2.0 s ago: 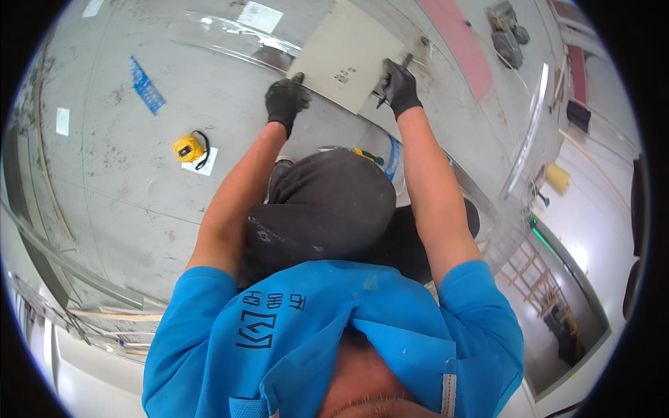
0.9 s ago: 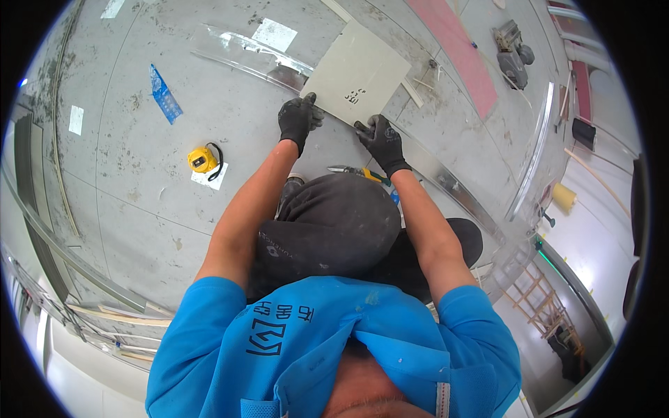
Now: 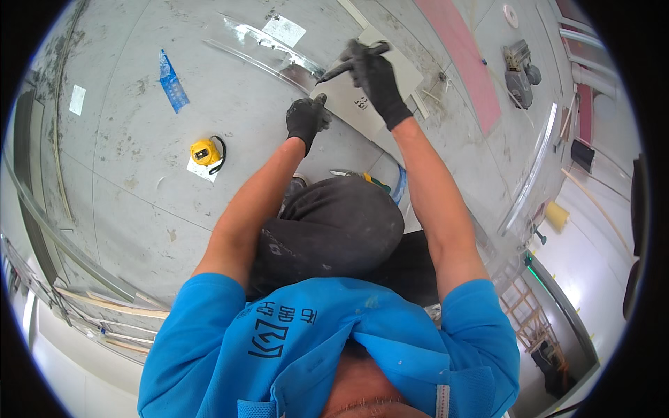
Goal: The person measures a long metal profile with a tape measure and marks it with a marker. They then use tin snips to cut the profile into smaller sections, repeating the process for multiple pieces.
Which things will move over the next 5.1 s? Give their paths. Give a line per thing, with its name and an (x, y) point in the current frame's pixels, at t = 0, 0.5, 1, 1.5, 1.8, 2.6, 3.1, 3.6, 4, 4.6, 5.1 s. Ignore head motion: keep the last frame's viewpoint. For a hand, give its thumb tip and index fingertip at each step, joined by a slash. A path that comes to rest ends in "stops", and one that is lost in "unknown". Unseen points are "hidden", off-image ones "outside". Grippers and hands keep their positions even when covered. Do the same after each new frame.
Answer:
beige square panel: (368, 88) (370, 84) (369, 83) (365, 85) (363, 81) (361, 77) (353, 11) (347, 22) stops
black marker pen: (353, 63) (324, 70) (312, 74) (361, 37) (417, 85) (397, 112) (471, 125) (479, 157) (494, 197) (487, 205) (483, 200)
left hand: (324, 94)/(324, 112) (324, 94)/(327, 114) (323, 96)/(326, 114) (323, 95)/(325, 114) (321, 94)/(323, 110) (320, 83)/(324, 89) (307, 8)/(307, 15) (301, 7)/(300, 14) (299, 60)/(295, 38) (311, 109)/(343, 77) (324, 114)/(344, 91)
right hand: (349, 51)/(345, 62) (310, 76)/(318, 79) (300, 84)/(316, 77) (350, 40)/(352, 37) (399, 84)/(409, 67) (381, 118)/(396, 100) (455, 129)/(470, 115) (465, 160)/(479, 147) (482, 193)/(496, 186) (476, 202)/(485, 194) (474, 202)/(482, 191)

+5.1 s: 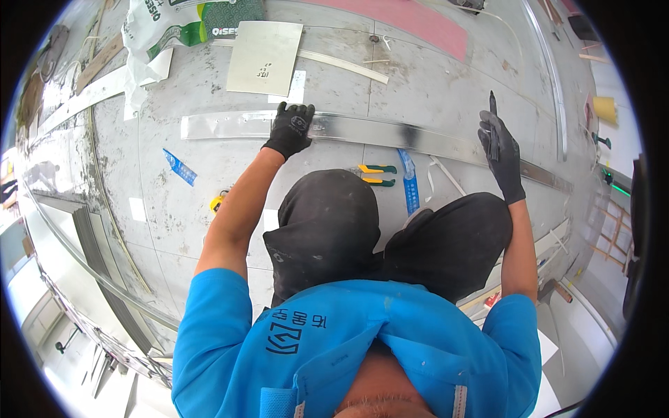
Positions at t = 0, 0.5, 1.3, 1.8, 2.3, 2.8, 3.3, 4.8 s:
black marker pen: (493, 125) (478, 111) (290, 134) (274, 154) (346, 134) (355, 134) (352, 134) (329, 99)
yellow tape measure: (218, 202) (218, 202) (248, 179) (259, 178) (220, 161) (235, 128) (240, 133) (241, 136)
left hand: (306, 135)/(310, 108) (236, 159)/(217, 139) (245, 166)/(259, 165) (273, 179)/(275, 173) (243, 153)/(236, 152) (261, 117)/(243, 122) stops
right hand: (485, 133)/(485, 116) (472, 120)/(468, 102) (278, 151)/(279, 134) (270, 175)/(274, 162) (332, 124)/(330, 131) (341, 121)/(337, 129) (337, 122)/(335, 130) (312, 100)/(313, 108)

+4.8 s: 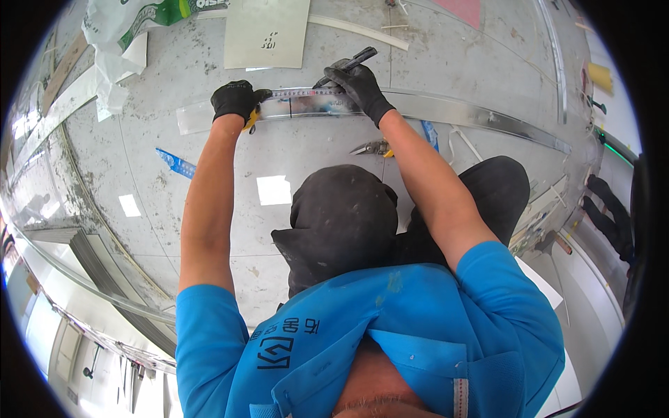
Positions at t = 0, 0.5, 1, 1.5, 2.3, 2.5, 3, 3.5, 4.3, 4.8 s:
black marker pen: (346, 67) (344, 69) (350, 86) (352, 117) (349, 118) (349, 118) (343, 93) (341, 91) (390, 95) (224, 105)
yellow tape measure: (248, 116) (249, 116) (249, 115) (251, 137) (253, 138) (252, 139) (251, 138) (251, 138) (249, 138) (201, 232)
left hand: (266, 94)/(248, 102) (267, 94)/(247, 101) (268, 92)/(247, 100) (272, 112)/(254, 109) stops
right hand: (327, 69)/(328, 77) (325, 71)/(326, 79) (338, 85)/(338, 70) (349, 110)/(341, 103) (347, 113)/(341, 105) (348, 113)/(342, 106) (324, 100)/(322, 96) (323, 98)/(327, 99) (381, 103)/(379, 78) (234, 103)/(225, 86)

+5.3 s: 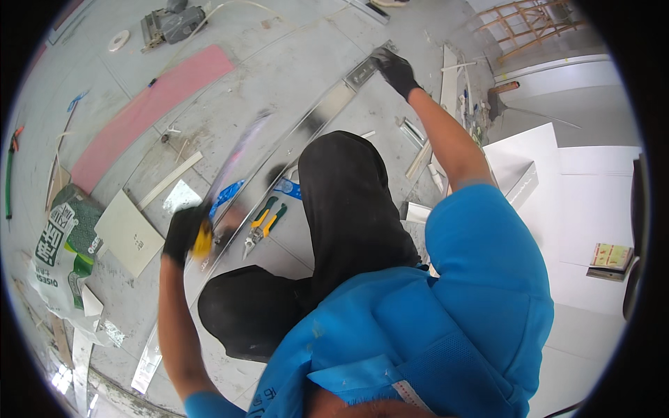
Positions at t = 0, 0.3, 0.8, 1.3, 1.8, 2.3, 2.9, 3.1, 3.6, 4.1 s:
black marker pen: (383, 61) (383, 84) (357, 89) (360, 84) (360, 82) (361, 80) (340, 91) (340, 94) (339, 96) (338, 100)
yellow tape measure: (202, 240) (285, 156) (316, 166) (318, 165) (321, 165) stops
left hand: (203, 207)/(208, 225) (297, 128)/(288, 144) (316, 140)/(307, 146) (318, 138)/(306, 144) stops
right hand: (358, 73)/(360, 61) (373, 82)/(369, 86) (352, 94)/(355, 98) (355, 91)/(357, 93) (354, 92)/(358, 93) (357, 86)/(362, 89) (333, 90)/(331, 103) (334, 99)/(333, 105) (333, 102)/(332, 106) (333, 105)/(331, 107)

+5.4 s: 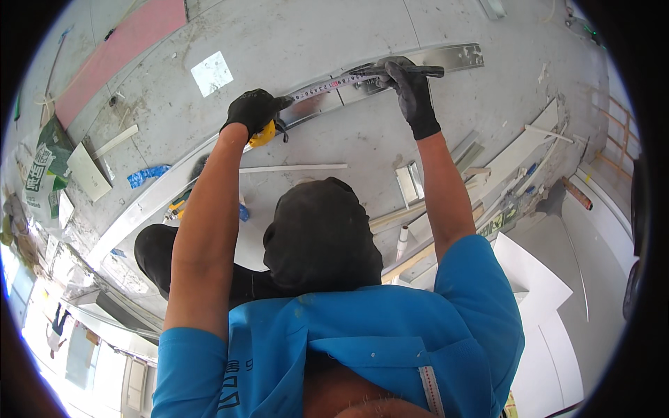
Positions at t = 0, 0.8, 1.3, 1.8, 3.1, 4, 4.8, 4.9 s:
black marker pen: (400, 71) (378, 50) (340, 60) (329, 60) hidden (53, 344) (122, 270) (131, 266)
yellow tape measure: (262, 132) (272, 133) (275, 133) (275, 133) (70, 205) (85, 282) (153, 261) (155, 265)
left hand: (288, 101)/(271, 117) (291, 99)/(273, 118) (291, 99)/(274, 118) (291, 100)/(274, 118) (50, 154)/(65, 126) (77, 226)/(85, 211) (162, 235)/(162, 231) (162, 240)/(161, 236)
right hand: (387, 66)/(379, 64) (363, 46)/(357, 49) (325, 66)/(326, 68) (320, 71)/(322, 73) (200, 83)/(202, 66) (65, 218)/(69, 207) (152, 211)/(159, 211) (141, 210)/(150, 207)

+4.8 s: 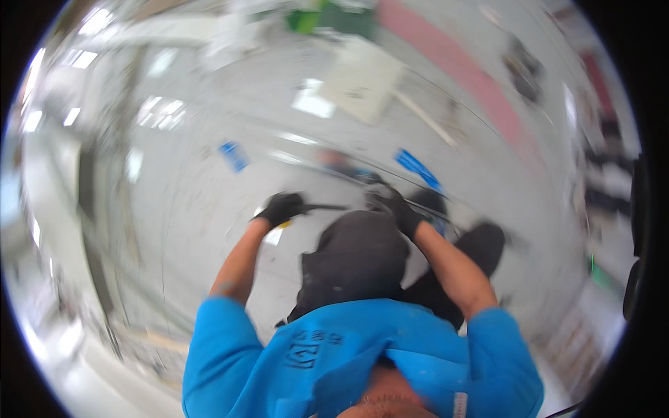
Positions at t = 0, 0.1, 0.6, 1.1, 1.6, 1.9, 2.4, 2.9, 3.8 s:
black marker pen: (320, 207) (310, 209) hidden hidden hidden (335, 237) (335, 237) (335, 237) hidden
yellow tape measure: (284, 220) (267, 223) (265, 204) stops
long shiny metal profile: (418, 199) (418, 199) (427, 195) (435, 176) (448, 139) (429, 164) (390, 152) (380, 140) (433, 152)
yellow and green tin snips: (414, 219) (414, 219) (414, 219) (414, 219) (414, 219) (414, 219) (406, 230) (507, 220) (518, 225)
left hand: (303, 204)/(303, 200) (284, 204)/(283, 200) (371, 189)/(394, 158) (391, 163)/(404, 143) (388, 115)/(397, 105) (382, 152)/(389, 138) (330, 148)/(341, 131) (361, 141)/(364, 131) (467, 218)/(467, 201)
right hand: (371, 189)/(368, 193) (389, 183)/(387, 188) (499, 320)/(495, 316) (412, 334)/(409, 331) (376, 328)/(374, 327) (418, 266)/(431, 255) (400, 228)/(402, 213) (487, 230)/(490, 218) (503, 229)/(497, 215)

